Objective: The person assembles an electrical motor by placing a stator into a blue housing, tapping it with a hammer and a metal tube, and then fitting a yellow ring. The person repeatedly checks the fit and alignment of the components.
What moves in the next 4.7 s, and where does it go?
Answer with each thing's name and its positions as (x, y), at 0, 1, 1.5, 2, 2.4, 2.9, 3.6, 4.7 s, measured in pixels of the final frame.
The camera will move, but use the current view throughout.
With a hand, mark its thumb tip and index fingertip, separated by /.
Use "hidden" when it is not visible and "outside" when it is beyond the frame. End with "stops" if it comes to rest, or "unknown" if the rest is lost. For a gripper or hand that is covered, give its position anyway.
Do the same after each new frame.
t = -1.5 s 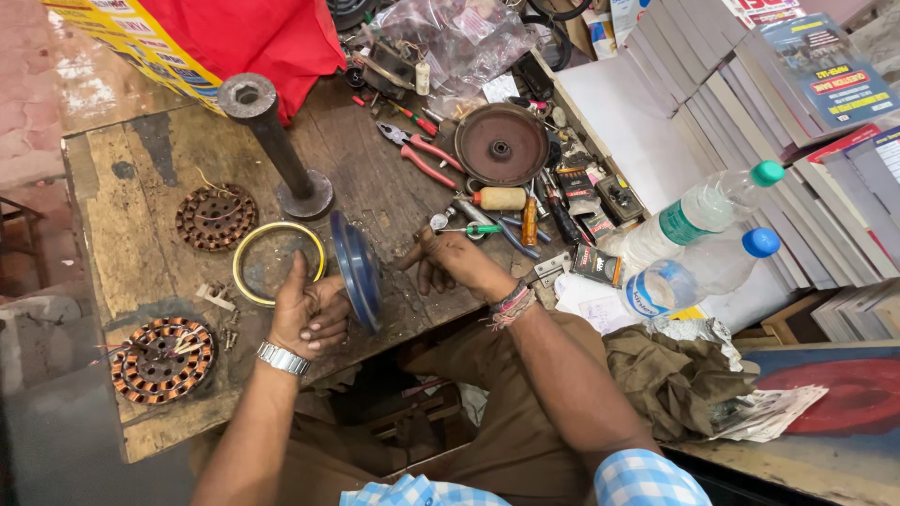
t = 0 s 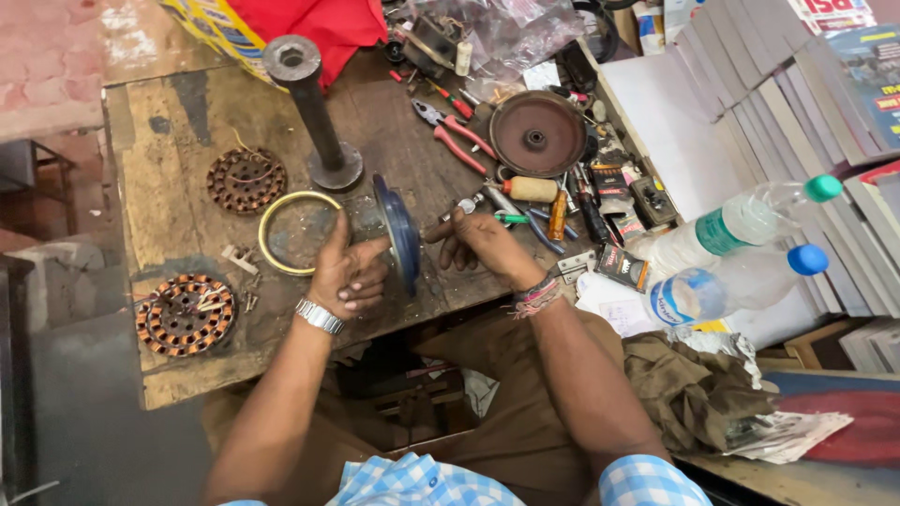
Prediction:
blue motor housing cover: (397, 233) (423, 205) (409, 205) (405, 198) (405, 184) (401, 177) (396, 143) (385, 137)
oil bottle with red nozzle: (530, 188) (530, 188) (525, 188) (517, 181) (535, 159) (453, 211) (458, 197) (430, 178)
wooden-handled hammer: (450, 219) (479, 229) stops
left hand: (337, 210)/(400, 243) (370, 183)/(435, 201) (361, 186)/(425, 202) (363, 179)/(424, 191) (378, 177)/(414, 188) (394, 177)/(441, 189) (349, 166)/(400, 146) (339, 180)/(395, 134)
right hand: (456, 212)/(429, 242) (504, 176)/(464, 185) (544, 201)/(548, 178) (524, 201)/(547, 173) (531, 178)/(563, 146) (452, 228)/(472, 197) (460, 216)/(482, 192) (432, 205)/(456, 177)

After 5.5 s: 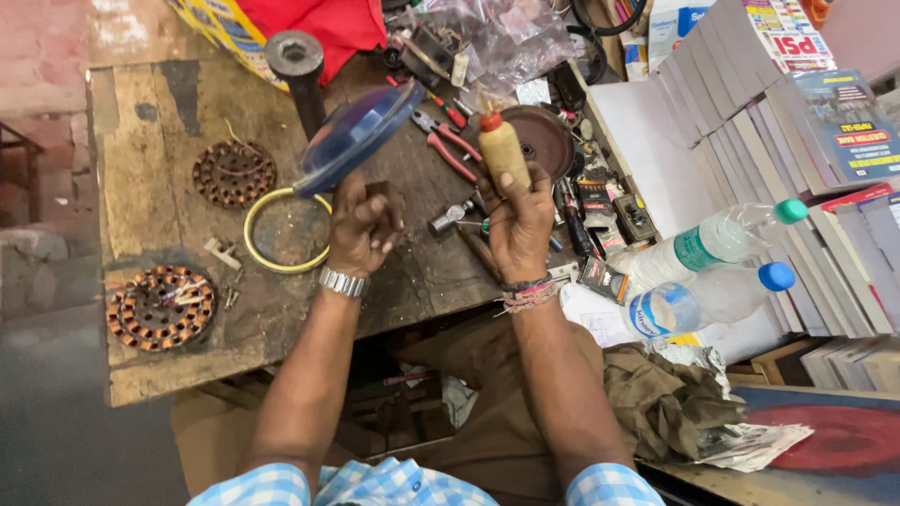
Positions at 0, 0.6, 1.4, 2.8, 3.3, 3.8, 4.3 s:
blue motor housing cover: (359, 136) (354, 154) (377, 170) (366, 173) (388, 212) (401, 231) (400, 235)
oil bottle with red nozzle: (502, 152) (490, 131) (511, 129) (480, 158) (504, 143) (464, 169) (446, 178)
left hand: (378, 201)/(374, 139) (379, 231)/(384, 178) (361, 256)/(393, 231) (347, 252)/(387, 215) (364, 276)/(394, 251) (378, 290)/(411, 277) (378, 293)/(413, 270)
right hand: (508, 177)/(526, 160) (494, 161)/(516, 134) (517, 159)/(537, 132) (483, 179)/(498, 154) (508, 162)/(541, 121) (458, 193)/(497, 133) (443, 203)/(468, 142)

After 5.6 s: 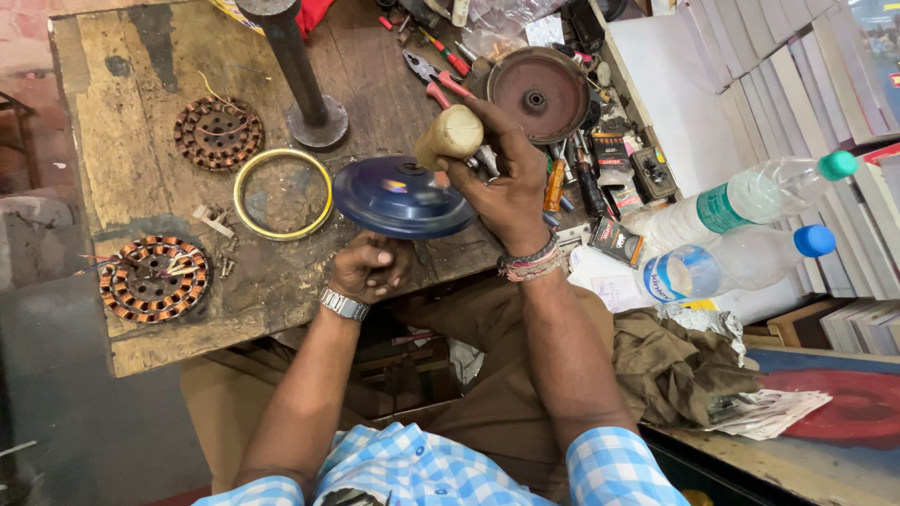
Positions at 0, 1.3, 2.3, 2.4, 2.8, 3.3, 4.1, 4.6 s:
blue motor housing cover: (402, 197) (393, 194) (385, 184) (385, 182) (386, 177) (387, 170) (426, 130) (427, 139)
oil bottle with red nozzle: (450, 136) (551, 81) (532, 155) stops
left hand: (381, 255)/(417, 229) (364, 257)/(390, 237) (366, 242)/(400, 228) (364, 243)/(401, 209) (365, 242)/(399, 213) (394, 237)/(415, 194) (427, 235)/(410, 157) (429, 234)/(409, 156)
right hand: (443, 160)/(474, 102) (580, 92)/(576, 87) (484, 193)/(478, 140) (473, 208)/(459, 150) (463, 205)/(440, 151) (458, 199)/(437, 151) (483, 145)/(474, 135) (483, 144)/(475, 143)

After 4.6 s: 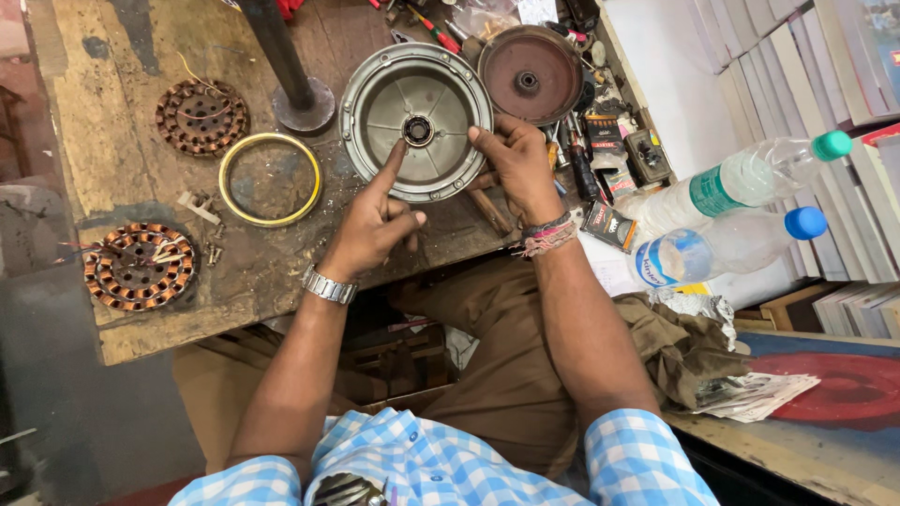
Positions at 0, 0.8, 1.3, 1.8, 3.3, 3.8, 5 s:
blue motor housing cover: (416, 122) (536, 58) (513, 86) stops
olive-brown rag: (675, 349) (675, 349) (675, 349) (661, 340) (384, 194) (453, 197) (366, 208)
left hand: (420, 219)/(398, 141) (403, 245)/(386, 177) (382, 264)/(364, 198) (388, 276)/(379, 217) (323, 185)/(387, 174) (326, 219)/(406, 210) (257, 202)/(354, 178)
right hand: (474, 128)/(466, 126) (551, 89)/(561, 76) (507, 137)/(520, 110) (621, 371)/(640, 338) (370, 222)/(388, 189) (490, 147)/(450, 170) (371, 207)/(359, 182)

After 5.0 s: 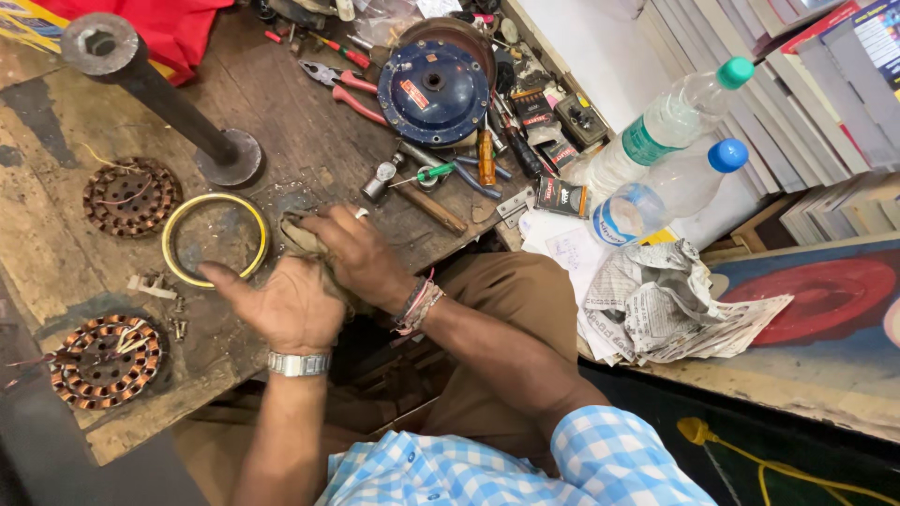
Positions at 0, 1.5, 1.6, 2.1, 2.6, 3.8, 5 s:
blue motor housing cover: (435, 91) (435, 91) (435, 91) (435, 91) (435, 91) (435, 91) (415, 64)
olive-brown rag: (312, 246) (615, 312) stops
copper-wound stator with shaft: (107, 361) (127, 346) (132, 343) (175, 345) (356, 194) (375, 198) (485, 127)
left hand: (209, 265)/(302, 215) (127, 336)/(95, 344) (115, 332)/(97, 345) (111, 338)/(109, 346) (289, 132)/(303, 138) (245, 133)/(250, 161) (390, 99)/(378, 67)
right hand: (326, 239)/(306, 218) (551, 314)/(540, 255) (477, 259)/(453, 210) (335, 233)/(330, 205) (418, 171)/(356, 161) (411, 162)/(367, 170) (556, 119)/(491, 103)

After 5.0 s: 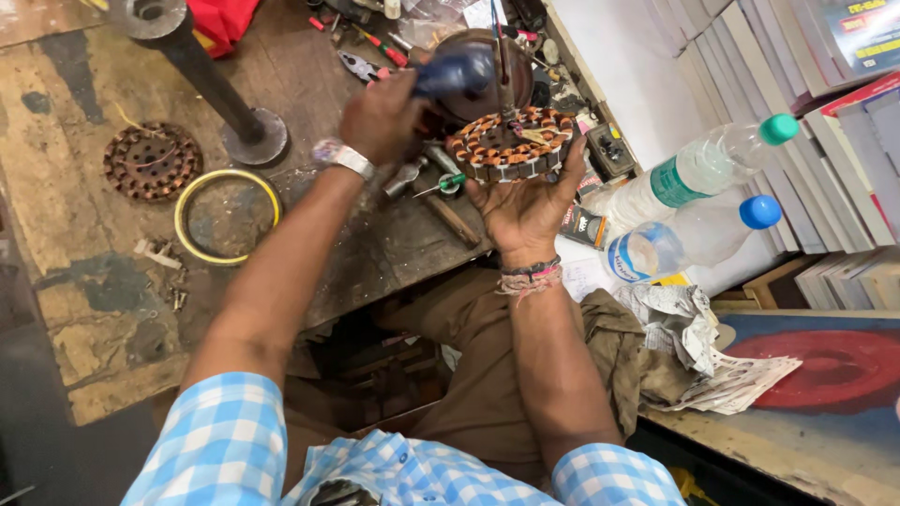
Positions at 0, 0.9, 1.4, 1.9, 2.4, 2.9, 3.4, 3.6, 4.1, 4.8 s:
blue motor housing cover: (453, 73) (284, 133) (302, 144) (341, 160) (384, 173) (414, 170) (396, 174) (362, 193) (331, 218) (336, 227)
copper-wound stator with shaft: (513, 145) (415, 188) (416, 185) (415, 186) (409, 189) (436, 211) (426, 207) hidden hidden hidden
left hand: (421, 103)/(414, 70) (276, 188)/(269, 183) (294, 197)/(281, 195) (324, 214)/(310, 205) (343, 235)/(335, 210) (270, 255)/(262, 231) (316, 226)/(321, 217) (288, 219)/(359, 217) (308, 235)/(296, 213) (325, 251)/(294, 234)
right hand: (586, 149)/(522, 122) (410, 189)/(435, 137) (408, 188)/(442, 134) (404, 183)/(432, 129) (448, 157)/(397, 165) (493, 166)/(423, 151) (468, 168)/(415, 152) (414, 195)/(393, 156) (383, 196)/(387, 172) (377, 221)/(382, 190)

